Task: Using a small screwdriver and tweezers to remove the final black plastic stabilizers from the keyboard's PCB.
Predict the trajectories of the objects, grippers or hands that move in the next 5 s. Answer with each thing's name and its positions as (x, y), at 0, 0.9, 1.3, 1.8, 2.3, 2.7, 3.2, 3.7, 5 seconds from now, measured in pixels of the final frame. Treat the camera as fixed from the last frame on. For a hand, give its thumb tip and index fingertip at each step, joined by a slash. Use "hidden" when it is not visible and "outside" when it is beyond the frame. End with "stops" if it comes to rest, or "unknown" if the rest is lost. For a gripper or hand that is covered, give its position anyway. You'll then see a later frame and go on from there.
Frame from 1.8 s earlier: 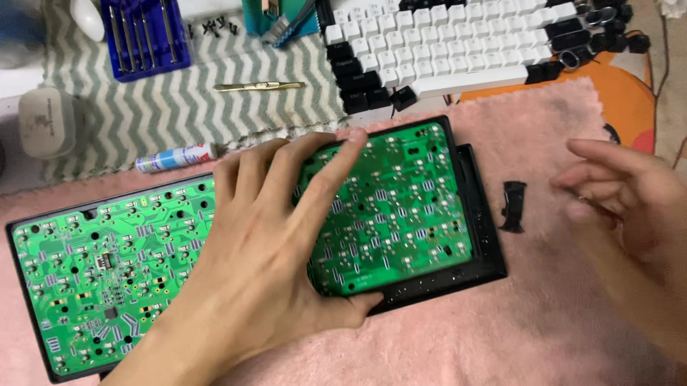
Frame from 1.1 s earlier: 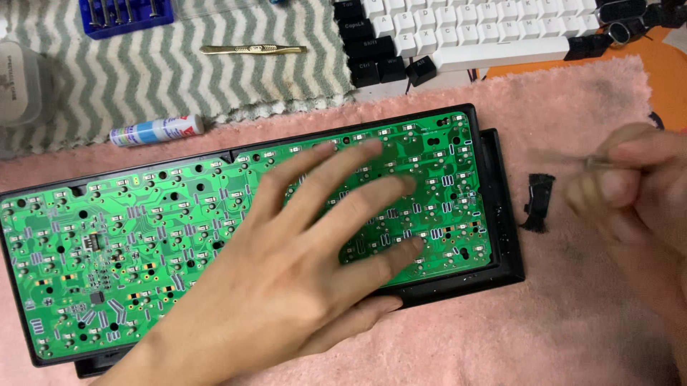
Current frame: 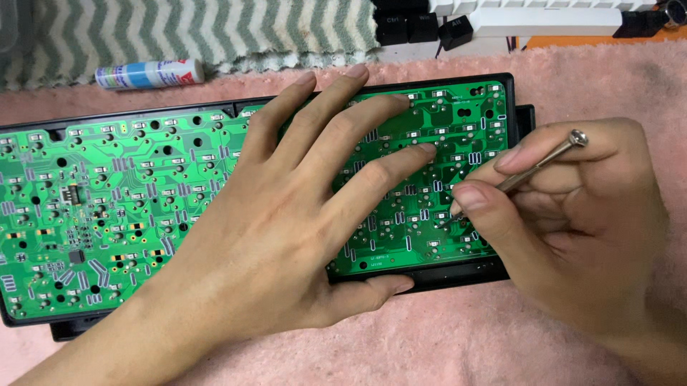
green keyboard circuit board in black frame: (252, 200) (252, 200) (252, 199) (256, 198) (258, 197) (238, 195) (209, 217) (212, 220) (220, 225)
small silver screwdriver: (518, 179) (513, 184) (518, 178) (514, 181) (506, 182) (607, 92) (572, 168) stops
pink nail clipper with attached key: outside outside outside outside outside outside outside outside (607, 119)
left hand: (414, 285)/(423, 152) (415, 286)/(424, 154) (417, 288)/(437, 146) (421, 288)/(439, 143) (421, 288)/(440, 142) (420, 274)/(454, 226) (397, 307)/(434, 254) (385, 313)/(406, 264) (370, 304)/(411, 141)
right hand: (472, 183)/(527, 158) (469, 187)/(518, 162) (480, 184)/(528, 159) (475, 186)/(521, 161) (470, 188)/(506, 165) (592, 90)/(580, 47) (551, 104)/(548, 70) outside (636, 162)/(662, 25)

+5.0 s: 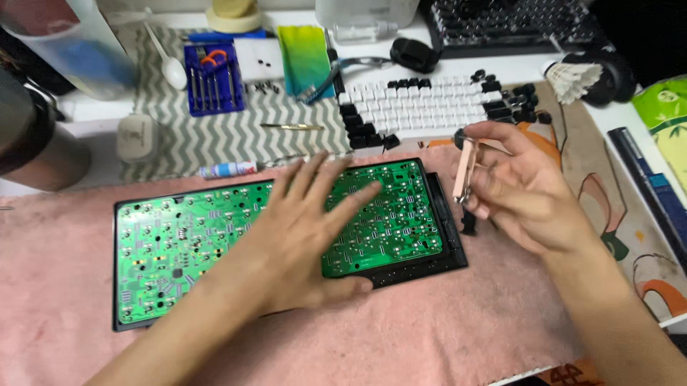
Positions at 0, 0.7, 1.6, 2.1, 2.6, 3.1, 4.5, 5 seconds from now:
green keyboard circuit board in black frame: (281, 240) (266, 222) (279, 202) (281, 203) (283, 197) (286, 197) (297, 195) (289, 200)
pink nail clipper with attached key: (465, 169) (425, 182) (399, 168) (397, 165) (399, 166) (398, 170) (400, 174) (398, 176)
left hand: (371, 290)/(380, 185) (360, 255)/(349, 179) (355, 229)/(327, 214) (357, 228)/(345, 189) (356, 229)/(316, 214) (355, 231)/(309, 211) (353, 233)/(326, 205) (354, 237)/(320, 210)
right hand: (475, 182)/(468, 133) (434, 199)/(430, 153) (416, 177)/(390, 144) (412, 172)/(387, 136) (416, 173)/(387, 141) (408, 172)/(384, 149) (407, 169)/(391, 163) (408, 175)/(394, 164)

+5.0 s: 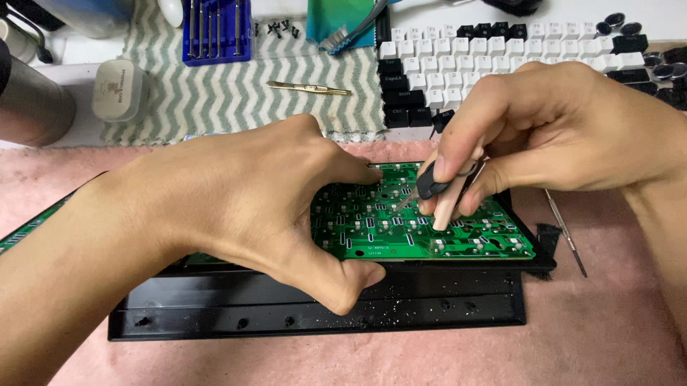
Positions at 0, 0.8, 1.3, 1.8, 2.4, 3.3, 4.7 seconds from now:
green keyboard circuit board in black frame: (277, 216) (280, 224) (265, 245) (261, 251) (252, 249) (277, 251) (270, 257)
pink nail clipper with attached key: (451, 193) (446, 214) (461, 212) (600, 202) (603, 242) hidden (677, 247)
left hand: (365, 284)/(323, 232) (366, 298)/(350, 224) (364, 319)/(384, 184) (370, 333)/(380, 187) (357, 333)/(385, 164) (347, 350)/(404, 209) (364, 345)/(390, 219)
right hand: (468, 195)/(447, 178) (466, 214)/(454, 213) (490, 231)/(463, 224) (603, 242)/(611, 162) (622, 265)/(606, 204) (582, 222)/(596, 214) unknown

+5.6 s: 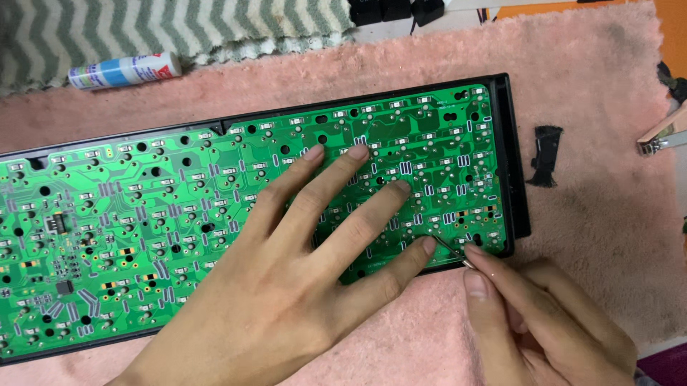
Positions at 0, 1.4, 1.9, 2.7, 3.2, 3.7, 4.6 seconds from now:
green keyboard circuit board in black frame: (242, 220) (247, 217) (247, 217) (248, 192) (226, 202) (201, 217) (196, 220)
small silver screwdriver: (472, 266) (457, 259) (457, 260) hidden hidden hidden hidden
pink nail clipper with attached key: (666, 131) (666, 131) (666, 131) (666, 131) outside (669, 131) outside
left hand: (381, 259)/(427, 242) (385, 268)/(425, 240) (385, 269)/(425, 240) (374, 302)/(369, 141) (307, 291)/(325, 116) (309, 307)/(328, 138) (295, 303)/(312, 138)
right hand: (477, 269)/(470, 247) (469, 262)/(460, 248) (468, 268)/(461, 249) outside outside outside outside

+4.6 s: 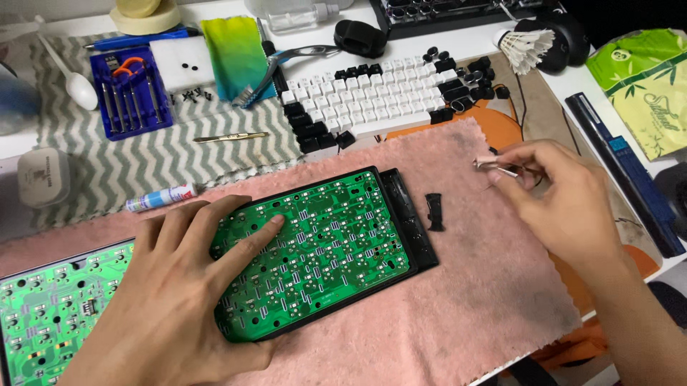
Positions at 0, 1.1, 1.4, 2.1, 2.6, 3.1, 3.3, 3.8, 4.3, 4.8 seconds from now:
green keyboard circuit board in black frame: (209, 284) (232, 285) (231, 284) (236, 279) (244, 272) (256, 266) (256, 266) (256, 268) (253, 271) (253, 273)
small silver screwdriver: hidden hidden (439, 155) (461, 225) (430, 190) (390, 218) (390, 220) (388, 222) (379, 225) (393, 220)
pink nail clipper with attached key: (494, 164) hidden hidden (466, 168) stops
left hand: (279, 344)/(281, 222) (298, 351)/(293, 224) (301, 348)/(293, 225) (318, 332)/(302, 224) (329, 318)/(313, 220) (336, 313)/(314, 221) (334, 315)/(314, 222) (334, 313)/(314, 222) (332, 325)/(313, 223) (330, 322)/(312, 222)
right hand: (493, 180)/(499, 164) (425, 175)/(429, 180) (423, 166)/(421, 159) (467, 237)/(467, 228) (418, 195)/(414, 201) (374, 236)/(385, 211) (373, 238)/(385, 213) (369, 244)/(381, 220) (363, 250)/(373, 240) (373, 240)/(386, 229)

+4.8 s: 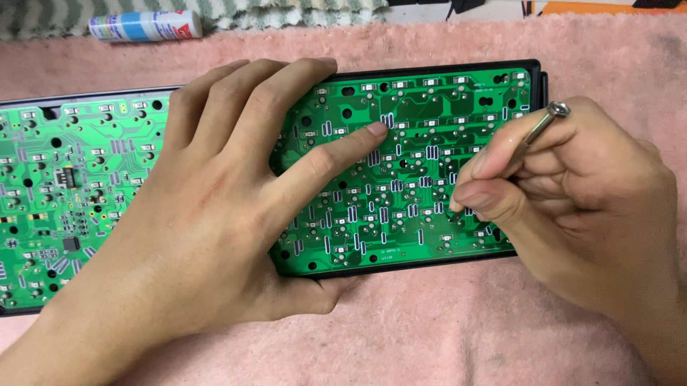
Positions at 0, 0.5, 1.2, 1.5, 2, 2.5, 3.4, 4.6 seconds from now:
green keyboard circuit board in black frame: (263, 188) (257, 190) (237, 196) (230, 198) (262, 194) (266, 197) (266, 199) (248, 198)
small silver screwdriver: (512, 161) (498, 166) (583, 148) (592, 273) (516, 278) (501, 280) (496, 276) (485, 265)
left hand: (363, 285)/(376, 129) (360, 290)/(372, 133) (349, 300)/(369, 136) (352, 289)/(371, 132) (389, 270)/(449, 245) (390, 262)/(465, 233) (387, 259)/(463, 232) (392, 267)/(461, 237)
right hand: (462, 183)/(494, 171) (450, 190)/(476, 179) (516, 174)/(545, 165) (532, 254)/(565, 252) (482, 250)/(474, 242) (483, 246)/(464, 241) (493, 249)/(463, 242) (485, 248)/(468, 245)

